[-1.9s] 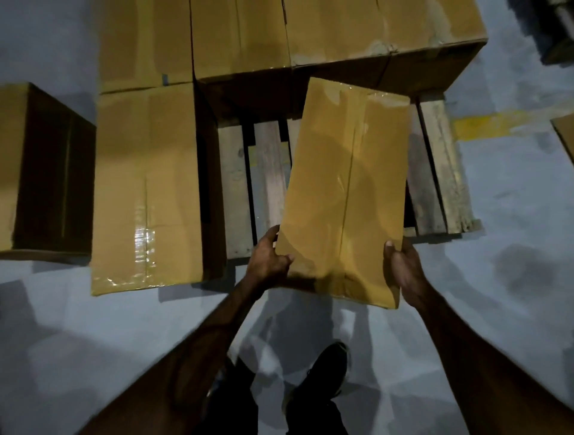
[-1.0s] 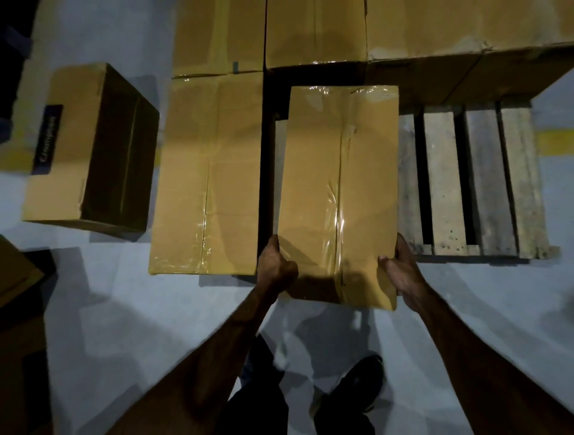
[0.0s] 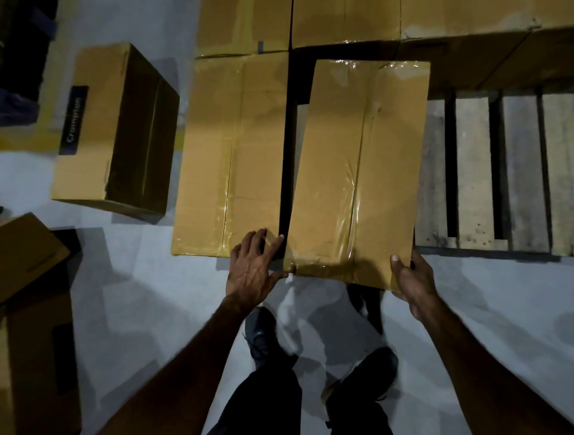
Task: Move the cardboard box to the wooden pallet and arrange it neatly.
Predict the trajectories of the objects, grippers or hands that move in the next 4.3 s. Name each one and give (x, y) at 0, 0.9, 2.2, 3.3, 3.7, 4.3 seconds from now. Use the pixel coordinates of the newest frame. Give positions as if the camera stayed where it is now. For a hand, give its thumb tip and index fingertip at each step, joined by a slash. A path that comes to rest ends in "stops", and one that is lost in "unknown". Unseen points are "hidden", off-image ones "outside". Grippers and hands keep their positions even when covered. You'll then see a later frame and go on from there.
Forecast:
taped brown cardboard box: (358, 170) (350, 159) (342, 156) (340, 156) (340, 153) (332, 151)
left hand: (287, 273)/(278, 235) (284, 261)/(269, 233) (283, 197)/(279, 166) (285, 195)/(279, 165) (287, 198)/(276, 171) (206, 256)/(184, 252)
right hand: (394, 254)/(400, 242) (389, 233)/(396, 217) (382, 176)/(393, 147) (381, 221)/(395, 221) (381, 227)/(395, 227) (370, 263)/(387, 251)

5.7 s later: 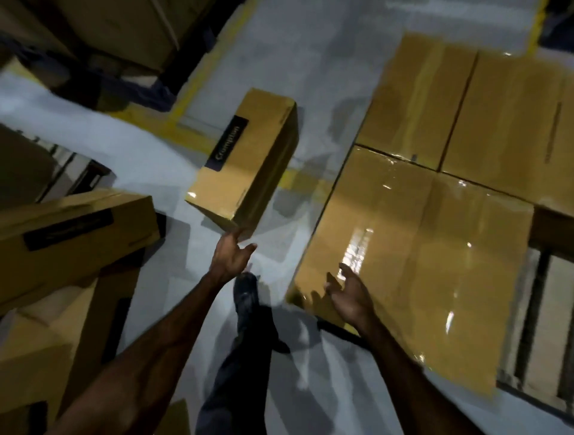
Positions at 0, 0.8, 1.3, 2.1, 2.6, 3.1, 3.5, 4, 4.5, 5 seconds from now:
Crompton cardboard box: (247, 163) (252, 151) (283, 171) (223, 154) (357, 126) outside outside outside outside outside
left hand: (256, 245)/(245, 229) (205, 177)/(201, 187) (231, 184)/(229, 194) (166, 101)/(175, 106) unknown
right hand: (327, 286)/(340, 267) (236, 187)/(255, 174) (287, 174)/(295, 201) (265, 133)/(257, 143) outside unknown

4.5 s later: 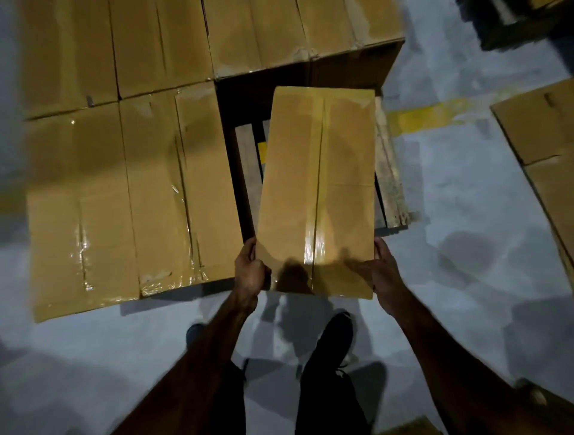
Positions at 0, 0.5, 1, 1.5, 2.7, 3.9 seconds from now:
Crompton cardboard box: (317, 190) (315, 180) (307, 178) (302, 179) (287, 173) (286, 170)
left hand: (258, 269)/(266, 242) (288, 250)/(272, 229) (303, 255)/(273, 238) (289, 255)/(269, 243) (278, 273)/(269, 264) (257, 278)/(246, 275)
right hand: (341, 256)/(360, 238) (353, 249)/(357, 221) (344, 241)/(351, 212) (333, 237)/(346, 212) (331, 235)/(340, 210) (333, 239)/(339, 215)

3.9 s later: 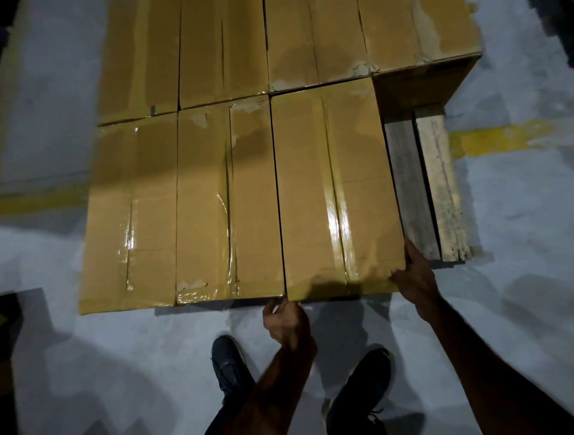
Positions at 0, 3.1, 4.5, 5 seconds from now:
left hand: (294, 302)/(282, 297) (293, 307)/(295, 302) (289, 299)/(293, 299) (286, 299)/(290, 298)

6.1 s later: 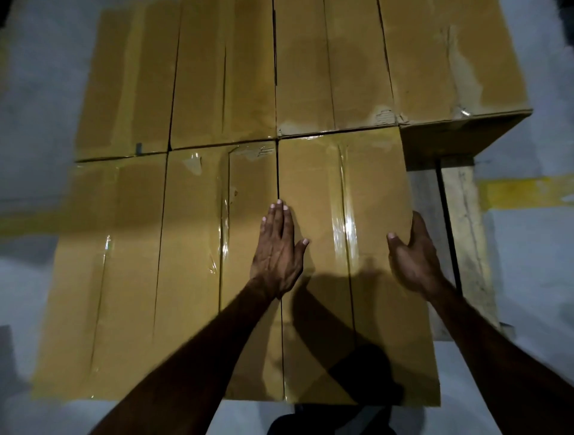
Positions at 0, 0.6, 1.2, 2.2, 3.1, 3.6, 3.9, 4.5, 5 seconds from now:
left hand: (304, 237)/(283, 208) (304, 237)/(285, 207) (302, 236)/(283, 207) (300, 235)/(285, 208) (300, 235)/(286, 209) (309, 280)/(291, 247) (309, 311)/(289, 278) (309, 310)/(290, 278) (345, 393)/(317, 345)
right hand: (389, 231)/(407, 211) (389, 231)/(411, 210) (389, 215)/(398, 209) (390, 211)/(397, 199) (389, 211)/(399, 198) (421, 326)/(406, 327) (413, 348)/(411, 338) (412, 341)/(405, 341) (456, 417)/(466, 389)

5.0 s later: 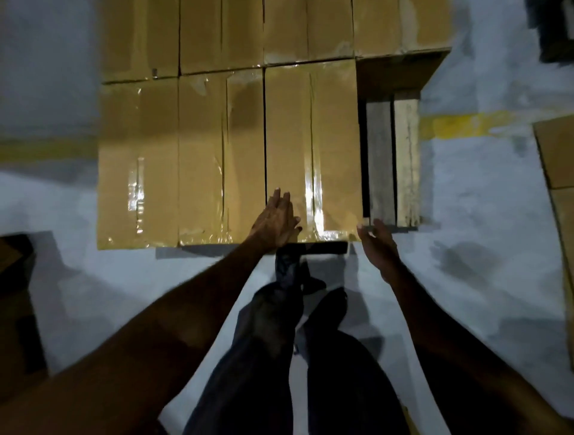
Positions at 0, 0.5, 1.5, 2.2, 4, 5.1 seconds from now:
Crompton cardboard box with wrinkled tape: hidden outside outside outside outside (94, 140)
left hand: (300, 219)/(287, 202) (269, 329)/(248, 291) outside outside outside outside
right hand: (358, 224)/(372, 221) (351, 334)/(364, 308) outside outside outside outside

